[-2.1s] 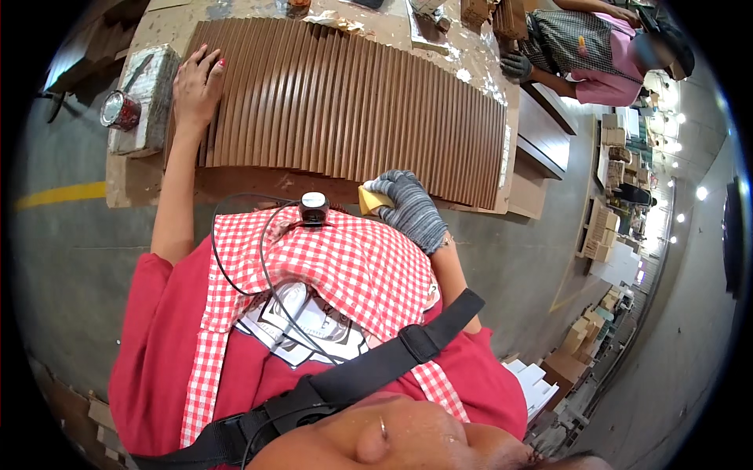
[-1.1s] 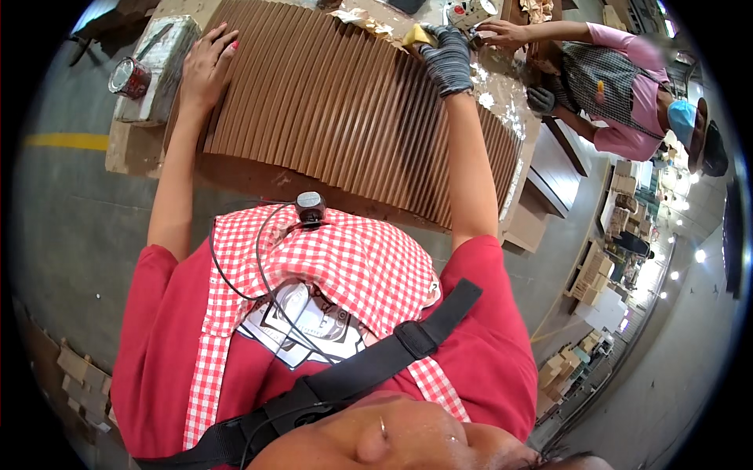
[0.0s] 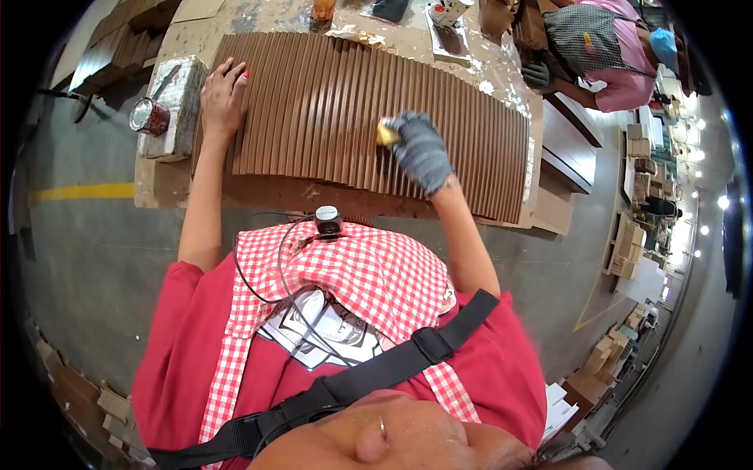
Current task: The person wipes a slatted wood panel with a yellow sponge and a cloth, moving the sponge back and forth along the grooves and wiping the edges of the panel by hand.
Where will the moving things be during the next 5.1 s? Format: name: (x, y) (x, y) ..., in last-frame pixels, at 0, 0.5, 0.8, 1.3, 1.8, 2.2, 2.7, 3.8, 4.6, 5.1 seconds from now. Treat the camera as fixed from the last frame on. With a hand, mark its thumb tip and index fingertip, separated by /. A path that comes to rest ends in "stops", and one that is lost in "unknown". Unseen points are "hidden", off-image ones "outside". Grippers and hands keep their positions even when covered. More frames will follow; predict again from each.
yellow sponge: (386, 133) (390, 182) (416, 165) (439, 154) (422, 152) (426, 152) (452, 156) (407, 95) (368, 160) (376, 119)
stained cream cloth: (358, 38) (358, 38) (358, 38) (345, 39) (332, 41) (354, 44) hidden hidden hidden hidden
left hand: (241, 79)/(238, 66) (248, 76)/(244, 62) (239, 76)/(239, 61) (325, 39)/(328, 38) (343, 20)/(337, 38) (359, 25)/(349, 35) (254, 62)/(270, 55) (270, 98)/(266, 78) (219, 98)/(220, 85) (225, 103)/(229, 90)
right hand: (391, 143)/(388, 126) (393, 195)/(392, 170) (419, 180)/(426, 154) (454, 158)/(446, 148) (442, 157)/(431, 147) (443, 159)/(433, 148) (468, 161)/(453, 142) (409, 106)/(411, 90) (365, 177)/(374, 142) (380, 129)/(380, 107)

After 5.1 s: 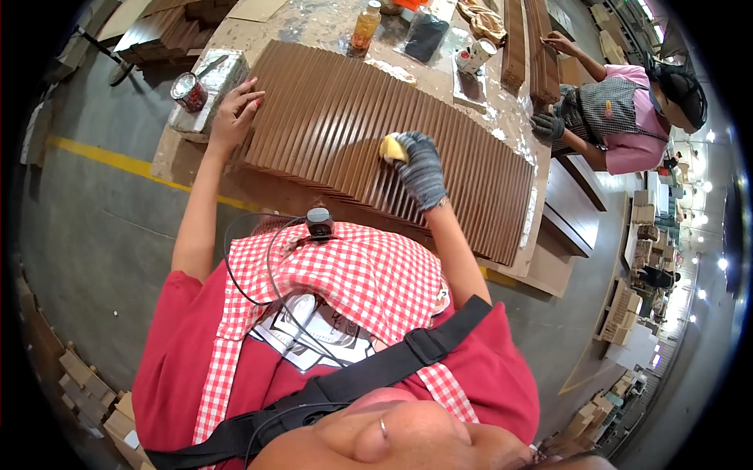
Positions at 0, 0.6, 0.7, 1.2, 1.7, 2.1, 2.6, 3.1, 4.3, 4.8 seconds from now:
yellow sponge: (392, 149) (444, 89) (433, 97) (412, 219) (402, 201) (424, 121) (436, 84) (437, 94) (399, 204) (408, 136)
left hand: (255, 102)/(261, 92) (291, 119)/(297, 104) (294, 118)/(299, 104) (301, 123)/(305, 100) (311, 109)/(309, 85) (315, 108)/(310, 84) (316, 106)/(312, 82) (313, 106)/(309, 82) (303, 106)/(303, 87) (301, 107)/(305, 90)
right hand: (394, 160)/(398, 138) (430, 95)/(443, 85) (427, 103)/(438, 93) (412, 233)/(417, 207) (400, 211)/(415, 185) (424, 131)/(426, 114) (434, 84)/(439, 76) (436, 94)/(442, 88) (396, 218)/(406, 187) (408, 145)/(410, 126)

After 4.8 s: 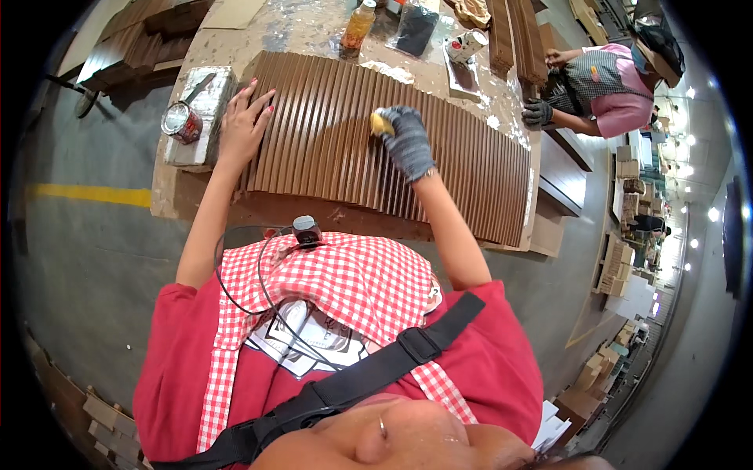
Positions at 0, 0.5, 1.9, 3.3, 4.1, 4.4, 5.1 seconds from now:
yellow sponge: (380, 123) (388, 58) (397, 206) (404, 79) (394, 207) (397, 217) (395, 87)
left hand: (269, 111)/(271, 92) (274, 110)/(276, 91) (320, 106)/(319, 79) stops
right hand: (381, 132)/(381, 113) (385, 59)/(391, 47) (394, 217)/(405, 194) (401, 86)/(407, 73) (391, 226)/(395, 199) (396, 230)/(398, 202) (394, 93)/(396, 82)

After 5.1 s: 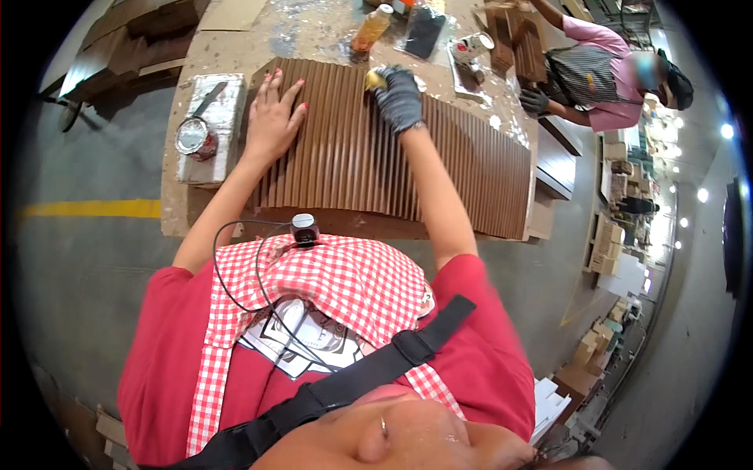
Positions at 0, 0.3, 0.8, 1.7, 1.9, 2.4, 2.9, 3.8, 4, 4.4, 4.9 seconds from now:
yellow sponge: (374, 80) (383, 57) (370, 145) (363, 151) (369, 93) (370, 67) (353, 204) (358, 69) (360, 49) (348, 128) (347, 206)
left hand: (304, 107)/(299, 81) (305, 108)/(299, 83) (304, 107)/(298, 83) (291, 105)/(288, 81) (290, 105)/(288, 81) stops
right hand: (373, 85)/(375, 74) (380, 63)/(386, 51) (372, 155)/(370, 136) (367, 156)/(364, 139) (370, 100)/(365, 86) (368, 72)/(372, 61) (358, 213)/(353, 191) (355, 76)/(354, 64) (359, 55)/(363, 41) (351, 137)/(348, 122) (353, 217)/(348, 192)

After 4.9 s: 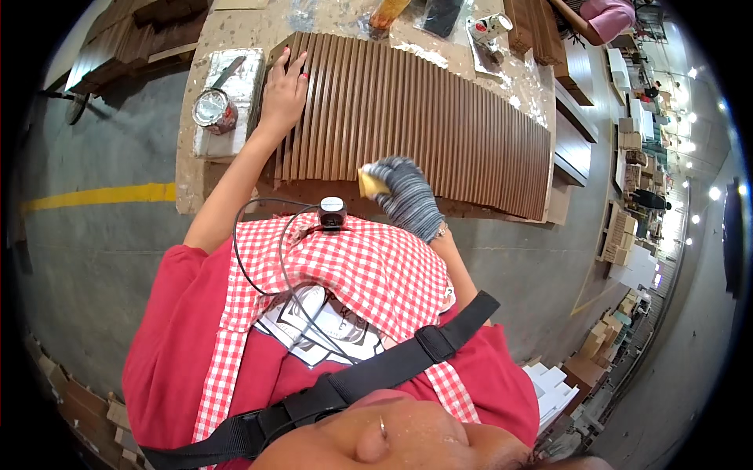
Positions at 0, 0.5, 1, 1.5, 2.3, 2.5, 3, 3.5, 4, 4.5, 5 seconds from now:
yellow sponge: (371, 183) (354, 145) (376, 25) (369, 67) (367, 208) (364, 174) (358, 86) (373, 22) (367, 29) (351, 135) (354, 197)
left hand: (305, 73)/(306, 53) (297, 113)/(283, 88) (303, 112)/(289, 88) (305, 111)/(291, 87) (307, 111)/(293, 87) (307, 111)/(292, 87) (309, 112)/(294, 87) (310, 111)/(296, 87) stops
right hand: (376, 194)/(371, 169) (356, 152)/(356, 128) (374, 28)/(376, 14) (368, 75)/(368, 61) (369, 212)/(363, 189) (365, 190)/(362, 161) (366, 93)/(360, 76) (370, 27)/(375, 17) (361, 32)/(369, 20) (359, 144)/(354, 125) (358, 202)/(349, 178)

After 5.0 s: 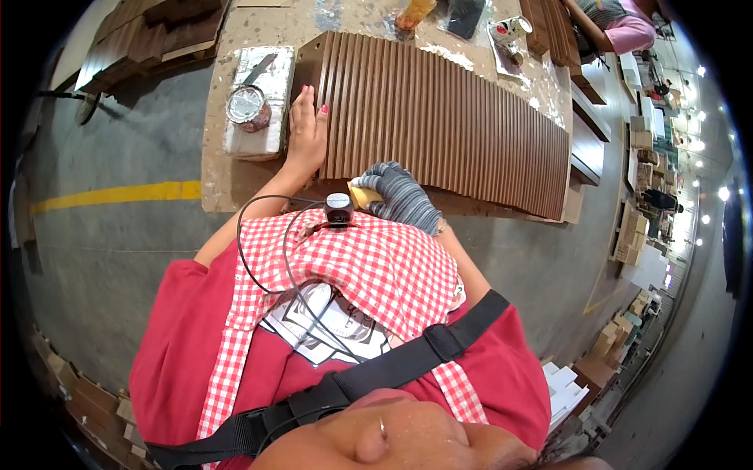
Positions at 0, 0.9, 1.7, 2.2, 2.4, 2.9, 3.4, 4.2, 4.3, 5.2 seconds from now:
yellow sponge: (364, 196) (365, 66) (356, 171) (348, 122) (345, 81) (345, 15) (327, 39) (323, 159) (326, 178) (341, 35)
right hand: (367, 201)/(358, 177) (365, 72)/(370, 62) (357, 183)/(355, 149) (352, 132)/(345, 109) (349, 91)/(344, 74) (343, 22)/(349, 10) (330, 48)/(325, 33) (334, 165)/(316, 146) (334, 185)/(316, 166) (344, 38)/(340, 26)

